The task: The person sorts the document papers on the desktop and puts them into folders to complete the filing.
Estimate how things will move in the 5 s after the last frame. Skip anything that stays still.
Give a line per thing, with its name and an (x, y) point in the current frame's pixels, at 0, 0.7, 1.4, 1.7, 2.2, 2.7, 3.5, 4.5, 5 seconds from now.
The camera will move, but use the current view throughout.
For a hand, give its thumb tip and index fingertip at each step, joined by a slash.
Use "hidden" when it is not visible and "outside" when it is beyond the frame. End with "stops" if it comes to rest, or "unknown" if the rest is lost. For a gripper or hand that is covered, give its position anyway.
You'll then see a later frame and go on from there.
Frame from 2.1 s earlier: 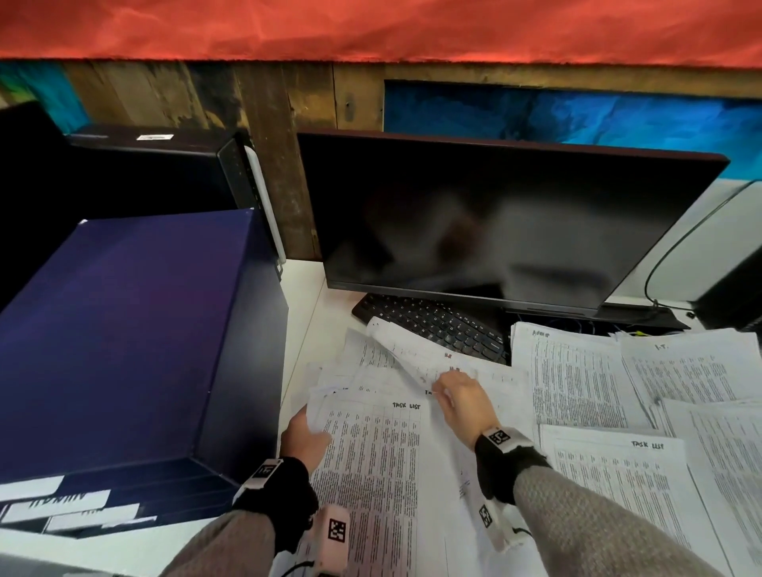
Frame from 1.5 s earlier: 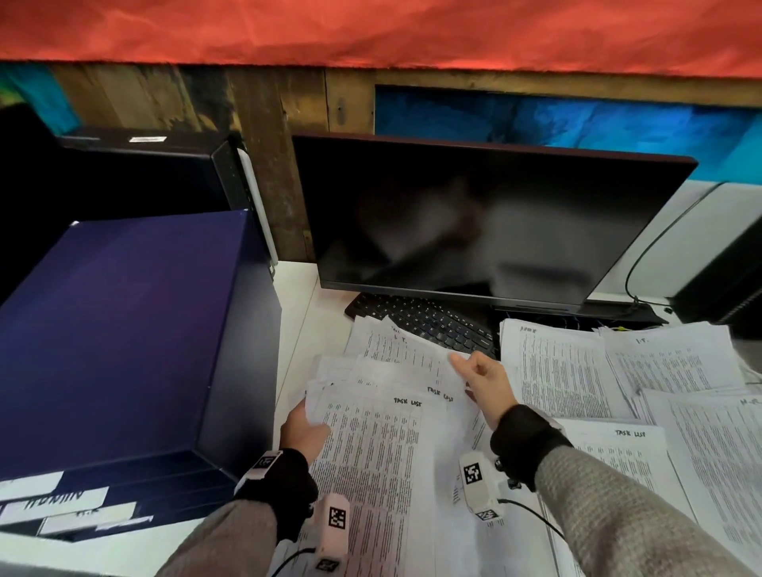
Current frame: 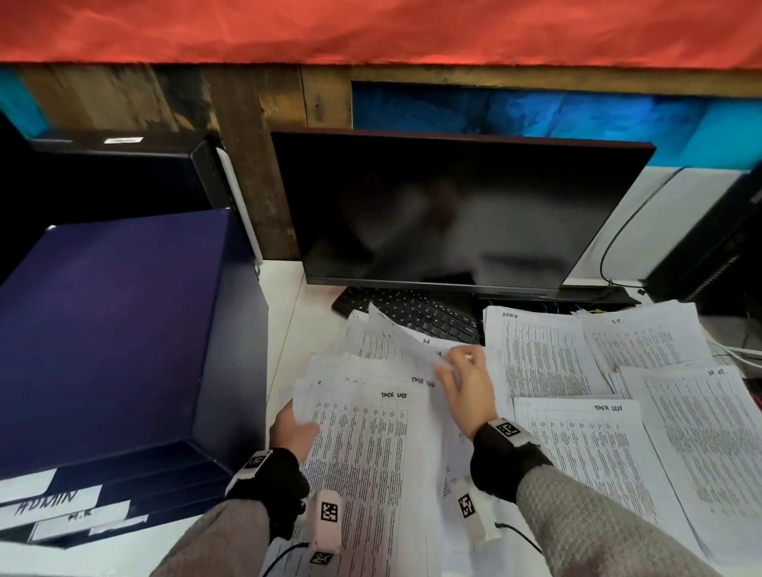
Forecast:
stack of Task List papers: (355, 470) (361, 470) (365, 501) (390, 474) (399, 454) (431, 382) (378, 350) (364, 339) (368, 332)
single Task List sheet: (435, 375) (489, 312) (431, 393) (401, 452) hidden hidden hidden hidden hidden
left hand: (312, 431)/(318, 409) (313, 425)/(310, 405) (302, 396)/(296, 392) (327, 401)/(313, 396) (364, 411)/(356, 381) (370, 359)/(356, 335) (338, 339)/(308, 318) (327, 365)/(313, 351) (342, 365)/(331, 353)
right hand: (440, 364)/(443, 370) (570, 299)/(574, 293) (507, 370)/(503, 365) (454, 389)/(452, 360) (455, 409)/(487, 387) (470, 371)/(461, 351) (417, 352)/(424, 342) (410, 374)/(416, 346) (404, 369)/(402, 350)

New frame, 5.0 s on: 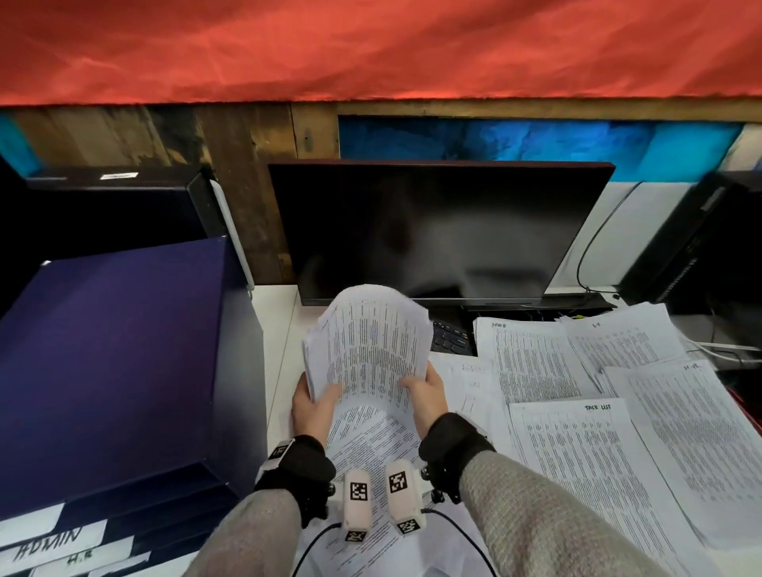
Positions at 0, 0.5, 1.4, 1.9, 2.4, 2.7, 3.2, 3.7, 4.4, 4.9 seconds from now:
stack of Task List papers: (368, 347) (393, 345) (607, 484) (605, 476) stops
stack of I.T. papers: (371, 446) (371, 446) (404, 474) (390, 469) (391, 468) (405, 479) (400, 485) (395, 493) (386, 492) (426, 512)
left hand: (343, 382)/(331, 372) (364, 390)/(353, 381) (374, 469)/(353, 431) (328, 433)/(320, 428) (332, 437)/(341, 427) (348, 448)/(359, 417) (333, 448)/(339, 424) (341, 452)/(334, 430) (330, 451)/(337, 430) (339, 451)/(323, 425)
right hand: (404, 382)/(401, 364) (437, 359)/(431, 354) (575, 439)/(590, 422) (435, 451)/(442, 444) (425, 449)/(436, 448) (432, 457)/(436, 451) (440, 461)/(453, 449) (431, 459)/(432, 446) (438, 467)/(429, 455) (482, 475)/(477, 470)

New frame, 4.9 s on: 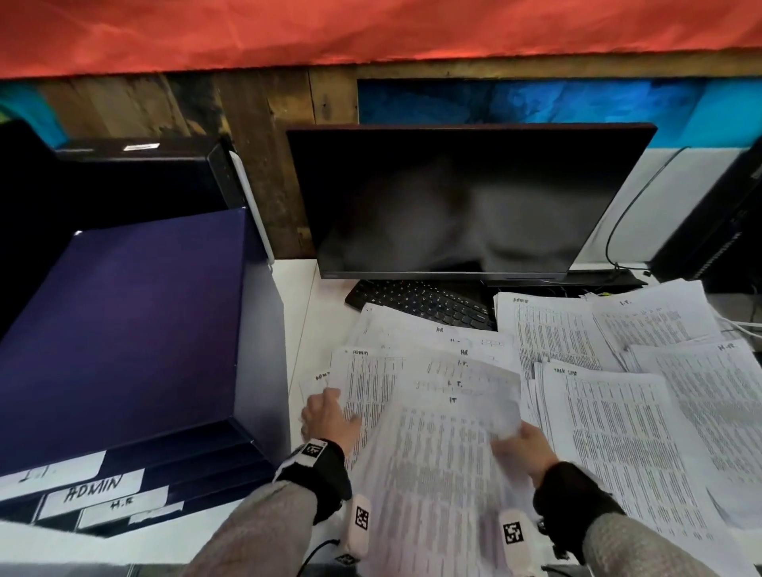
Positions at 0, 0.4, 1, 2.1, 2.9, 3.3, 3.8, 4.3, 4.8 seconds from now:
stack of I.T. papers: (443, 476) (460, 484) (459, 484) (452, 484) (401, 490) (413, 405) (396, 344) (405, 328) (491, 343)
single Admin sheet: (367, 393) (401, 378) (427, 364) (396, 442) stops
left hand: (358, 418)/(341, 394) (363, 403)/(379, 398) (384, 408)/(386, 401) (376, 416)/(370, 383) (320, 433)/(309, 416) (356, 340)/(333, 326) (361, 350)/(341, 332) (361, 356)/(354, 341) (452, 319)/(458, 317)
right hand: (499, 446)/(493, 441) (510, 454)/(506, 444) (499, 451)/(497, 433) (491, 453)/(489, 437) (448, 452)/(445, 443) (469, 365)/(465, 342) (429, 353)/(440, 335) (450, 364)/(453, 342) (586, 351)/(587, 335)

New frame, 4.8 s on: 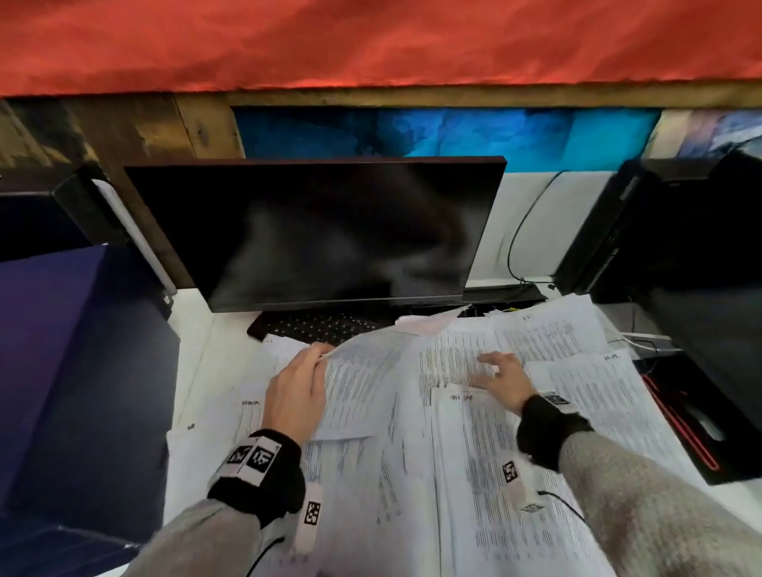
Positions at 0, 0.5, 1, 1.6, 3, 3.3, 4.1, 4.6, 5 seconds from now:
stack of I.T. papers: (363, 381) (457, 363) (471, 338) (564, 360) (550, 331) stops
single Admin sheet: (327, 476) (327, 476) (327, 476) (327, 476) (296, 463) (300, 473) (335, 513) (320, 524) (309, 523)
bunch of H.R. papers: hidden hidden hidden hidden hidden (314, 385) (298, 412) (287, 421) (286, 420)
thick pile of H.R. papers: (607, 404) (607, 404) (603, 429) (639, 446) (590, 418) stops
left hand: (321, 358)/(330, 355) (410, 368)/(415, 352) (436, 358)/(439, 346) (539, 376)/(522, 364) (262, 441)/(250, 428) (229, 461)/(208, 449) (244, 459)/(230, 450) (222, 479)/(219, 476) (236, 475)/(226, 474)
right hand: (473, 376)/(477, 358) (552, 384)/(535, 357) (570, 374)/(555, 368) (686, 386)/(666, 370) (398, 429)/(384, 434) (335, 457)/(347, 443) (369, 471)/(362, 473) (358, 435)/(359, 472) (345, 421)/(330, 446)

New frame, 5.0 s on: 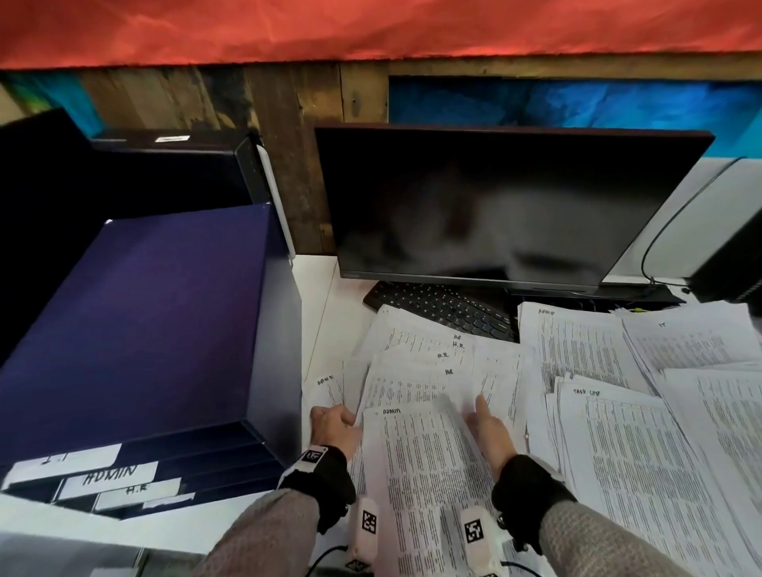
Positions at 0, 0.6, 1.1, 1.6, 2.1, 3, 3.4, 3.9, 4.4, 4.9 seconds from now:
single Admin sheet: (423, 488) (413, 467) (413, 467) (438, 464) (513, 294) hidden hidden hidden hidden hidden
bunch of H.R. papers: (411, 387) (396, 367) (377, 306) (384, 373) (388, 437) (401, 441) stops
single H.R. sheet: hidden hidden hidden hidden hidden (460, 347) (460, 347) (463, 347) (466, 348) (437, 339)
left hand: (362, 429)/(357, 427) (340, 396)/(348, 395) (314, 304)/(331, 293) (325, 356)/(341, 325) (327, 419)/(345, 387) (325, 434)/(341, 410) (327, 435)/(341, 415) (326, 433)/(341, 414) (325, 435)/(340, 417) (328, 429)/(346, 408)
right hand: (473, 397)/(452, 419) (484, 396)/(476, 404) (468, 399)/(462, 405) (457, 374)/(454, 379) (591, 288)/(597, 289) (472, 372)/(478, 365) (454, 374)/(459, 368) (441, 375)/(443, 374) (481, 356)/(479, 348) (469, 342)/(460, 345)

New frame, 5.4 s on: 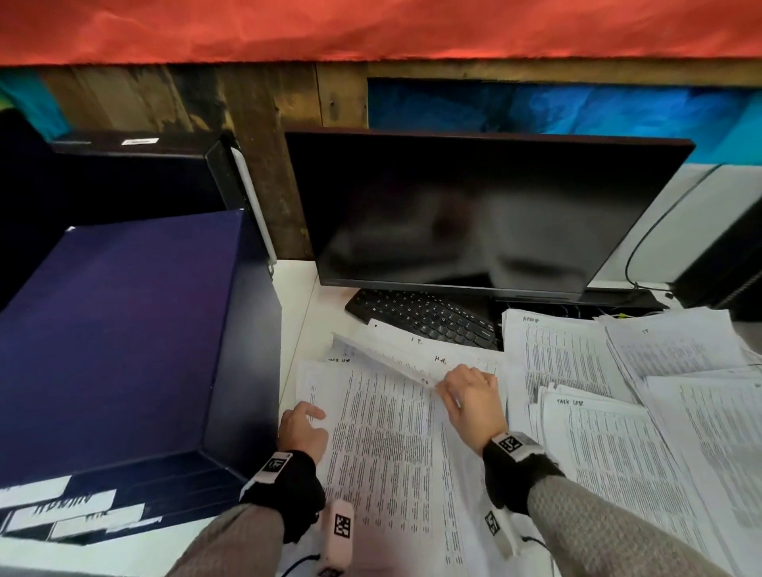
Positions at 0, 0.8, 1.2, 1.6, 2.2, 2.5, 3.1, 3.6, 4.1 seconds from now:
bunch of H.R. papers: (381, 458) (377, 461) (387, 413) (397, 368) stops
single H.R. sheet: (399, 366) (478, 291) (392, 444) (370, 461) (368, 463) (369, 463) (366, 462) (368, 452) (363, 444)
single H.R. sheet: hidden hidden hidden hidden (434, 365) (434, 366) (431, 366) (420, 354) (490, 300)
left hand: (308, 437)/(323, 418) (309, 430)/(330, 418) (342, 390)/(339, 401) (321, 427)/(320, 421) (319, 426)/(318, 425) (318, 427)/(319, 426) (315, 426)/(317, 426) (317, 421)/(312, 416) (312, 423)/(300, 367)
right hand: (443, 389)/(444, 398) (615, 238)/(616, 235) (468, 374)/(459, 366) (452, 377)/(455, 362) (466, 378)/(461, 358) (452, 377)/(462, 355) (454, 368)/(448, 369) (458, 353)/(462, 362) (616, 253)/(605, 253)

